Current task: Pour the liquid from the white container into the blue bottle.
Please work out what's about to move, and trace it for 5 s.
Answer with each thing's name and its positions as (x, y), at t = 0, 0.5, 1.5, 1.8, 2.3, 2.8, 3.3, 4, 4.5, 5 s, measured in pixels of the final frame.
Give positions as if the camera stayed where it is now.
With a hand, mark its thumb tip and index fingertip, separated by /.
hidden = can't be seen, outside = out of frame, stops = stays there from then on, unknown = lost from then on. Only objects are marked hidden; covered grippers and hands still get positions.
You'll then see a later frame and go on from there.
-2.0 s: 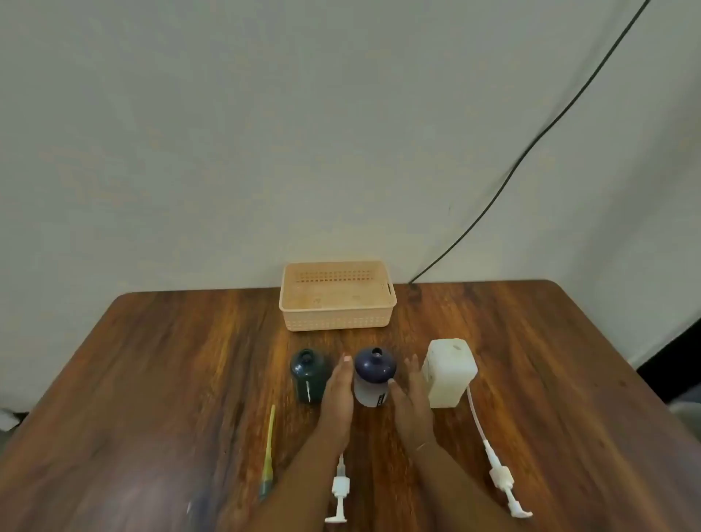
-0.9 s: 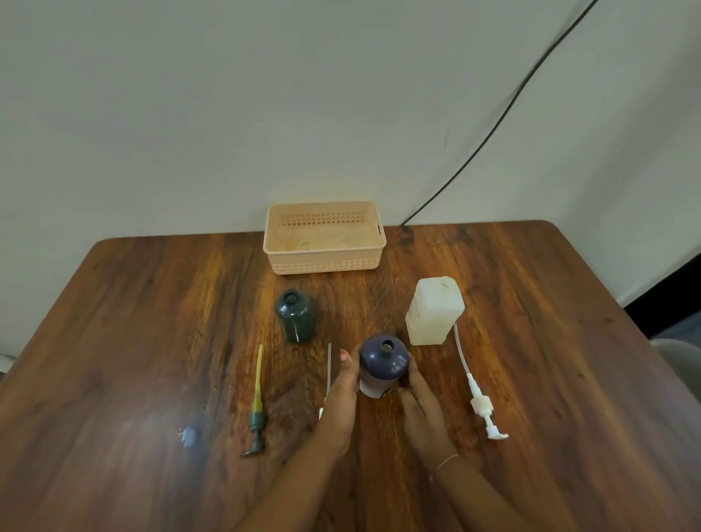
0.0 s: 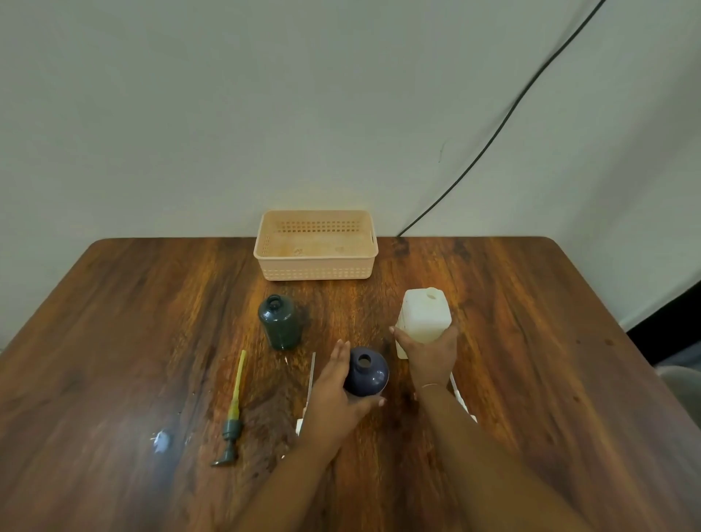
white plastic container: (423, 319) (429, 329) (429, 351) (428, 347) stops
left hand: (384, 396)/(345, 336) (376, 398)/(344, 345) (377, 395)/(355, 346) stops
right hand: (390, 326)/(443, 315) (408, 352)/(448, 317) (415, 386)/(422, 334) (416, 386)/(421, 333) (423, 391)/(422, 336) (424, 391)/(421, 335) (425, 387)/(421, 333) (425, 388)/(419, 331) (425, 382)/(419, 330) (426, 380)/(419, 328)

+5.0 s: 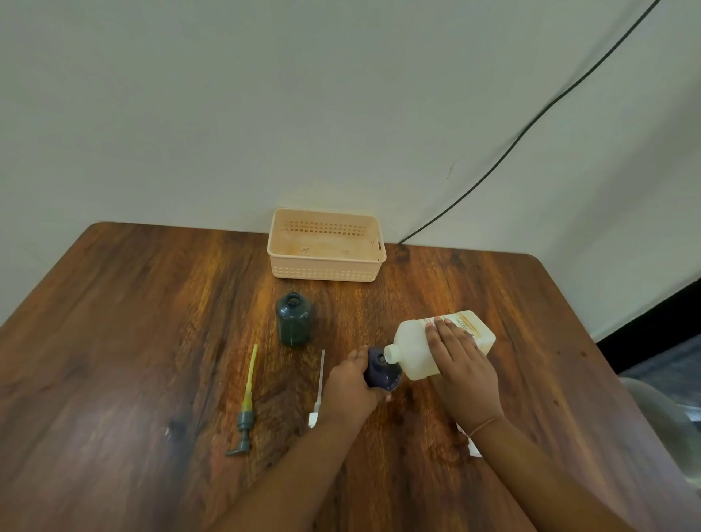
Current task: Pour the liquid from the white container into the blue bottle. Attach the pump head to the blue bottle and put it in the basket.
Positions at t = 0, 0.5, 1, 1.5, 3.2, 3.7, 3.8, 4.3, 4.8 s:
blue bottle: (382, 372) (383, 372) (382, 373) (381, 371) (371, 381) (371, 381) (371, 381) (371, 381) (382, 378)
white plastic container: (440, 344) (441, 343) (440, 343) (435, 351) (441, 365) stops
white pump head: (314, 411) (314, 411) (314, 411) (314, 411) (314, 411) (341, 401) (348, 398) (392, 381) (434, 362)
left hand: (393, 392)/(367, 344) (392, 391)/(367, 343) (391, 392)/(371, 346) (391, 392)/(368, 344) (309, 385)/(314, 386) (291, 396)/(311, 414) (290, 397)/(311, 413) (316, 374)/(322, 357) (386, 385)/(370, 336)
right hand: (435, 379)/(432, 331) (436, 380)/(432, 332) (435, 376)/(432, 330) (419, 381)/(435, 336) unknown

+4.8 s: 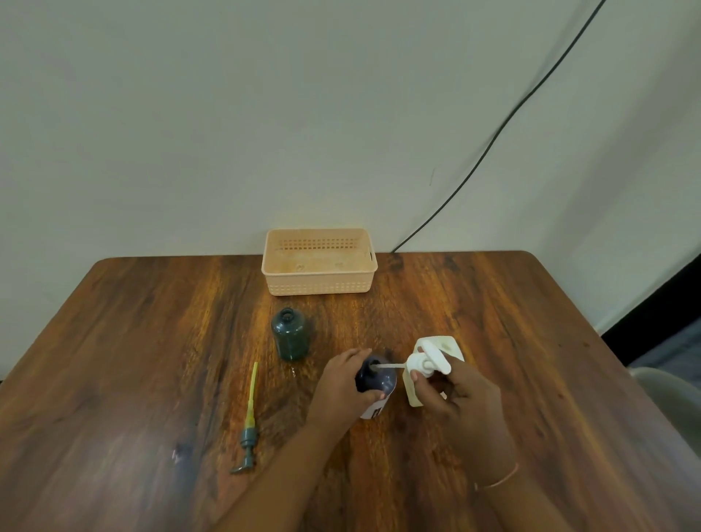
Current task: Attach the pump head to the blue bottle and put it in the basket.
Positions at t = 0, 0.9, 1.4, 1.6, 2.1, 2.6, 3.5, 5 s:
blue bottle: (378, 384) (370, 386) (370, 386) (369, 386) (370, 386) (372, 386) (373, 384) (341, 247)
white pump head: (421, 362) (374, 361) (378, 360) (378, 362) (375, 363) (375, 359) (377, 362) (344, 228)
left hand: (383, 391)/(364, 344) (381, 394)/(369, 351) (383, 394)/(370, 354) (381, 393)/(370, 354) (380, 394)/(372, 356) (381, 395)/(370, 352) (368, 406)/(361, 370) (329, 258)/(336, 240)
right hand: (412, 377)/(416, 357) (376, 363)/(375, 360) (370, 377)/(379, 361) (374, 374)/(378, 360) (374, 380)/(373, 353) (370, 376)/(375, 363) (361, 399)/(389, 363) (331, 252)/(346, 241)

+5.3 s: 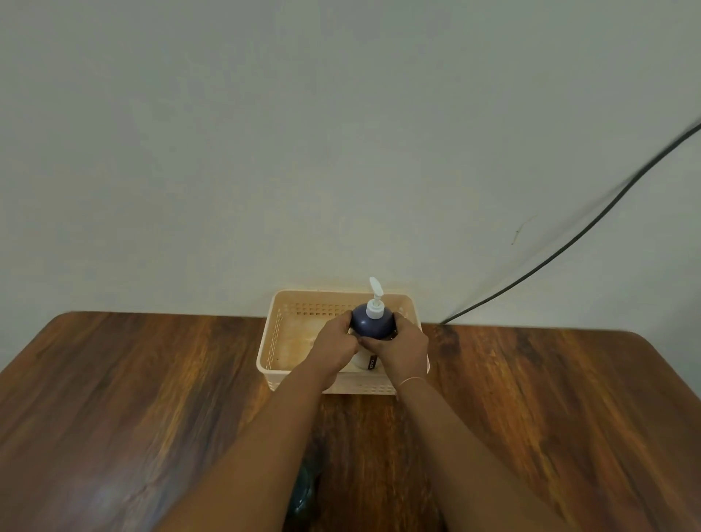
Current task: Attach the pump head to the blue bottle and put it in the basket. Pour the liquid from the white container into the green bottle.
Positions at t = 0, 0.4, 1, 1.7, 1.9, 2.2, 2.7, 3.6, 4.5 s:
green bottle: (302, 491) (302, 491) (302, 491) outside outside outside outside outside outside
left hand: (354, 351)/(365, 315) (347, 347)/(353, 316) (238, 452)/(266, 447) outside/(312, 506) outside outside outside outside outside
right hand: (356, 336)/(380, 316) (359, 335)/(398, 313) (320, 515)/(323, 455) outside outside outside outside outside outside/(468, 523)

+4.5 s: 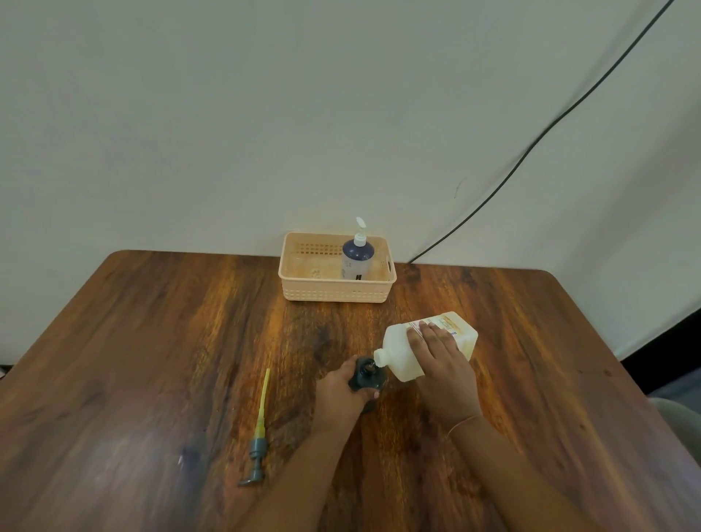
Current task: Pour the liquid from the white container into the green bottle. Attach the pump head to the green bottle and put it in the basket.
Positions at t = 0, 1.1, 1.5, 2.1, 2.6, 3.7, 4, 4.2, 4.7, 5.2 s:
white plastic container: (427, 346) (426, 342) (426, 341) (425, 339) (425, 348) (458, 390) stops
green pump head with yellow tube: (259, 434) (259, 434) (259, 434) (259, 434) (259, 434) (259, 434) (259, 434) (259, 434) (257, 422) (305, 390)
left hand: (375, 391)/(353, 353) (375, 393)/(357, 355) (376, 392)/(356, 355) (375, 391)/(355, 354) (376, 393)/(356, 355) (376, 392)/(351, 355) (377, 395)/(346, 350) (340, 389)/(315, 356) (248, 441)/(262, 444) (278, 383)/(290, 371)
right hand: (418, 382)/(412, 335) (421, 377)/(413, 334) (421, 379)/(412, 334) (419, 379)/(411, 334) (417, 379)/(414, 335) (438, 397)/(480, 382) (423, 388)/(516, 370) (345, 404)/(379, 358) (262, 453)/(251, 422) (308, 408)/(288, 377)

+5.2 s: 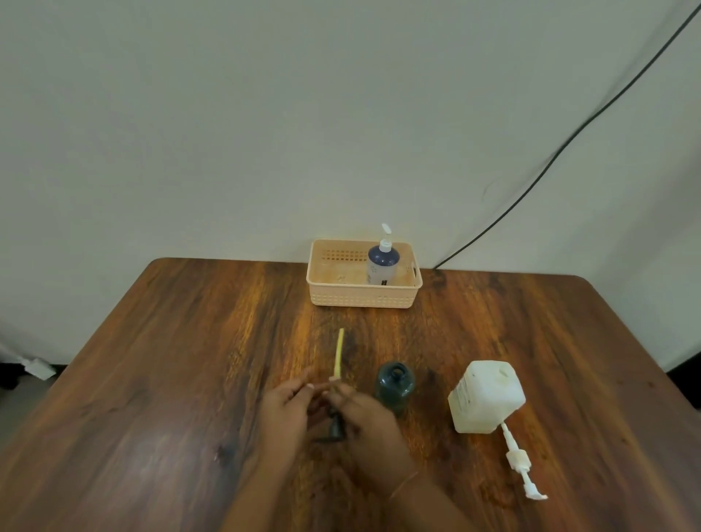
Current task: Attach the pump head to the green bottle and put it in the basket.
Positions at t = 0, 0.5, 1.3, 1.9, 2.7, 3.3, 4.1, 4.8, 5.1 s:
green bottle: (394, 386) (396, 386) (398, 390) (397, 391) (397, 391) (397, 392) (380, 356) (339, 256) (335, 262)
green pump head with yellow tube: (336, 393) (455, 380) (402, 360) (404, 359) (405, 361) (404, 362) (385, 330) (341, 232) (340, 238)
left hand: (310, 385)/(322, 373) (405, 398)/(382, 354) (402, 393)/(395, 359) (399, 390)/(395, 357) (399, 387)/(393, 356) (390, 380)/(394, 355) (377, 358)/(378, 343) (328, 252)/(334, 253) (326, 259)/(333, 261)
right hand: (339, 410)/(320, 379) (445, 392)/(444, 372) (395, 379)/(401, 362) (398, 381)/(397, 362) (398, 382)/(399, 359) (392, 380)/(401, 360) (383, 367)/(382, 350) (353, 257)/(344, 245) (350, 262)/(339, 253)

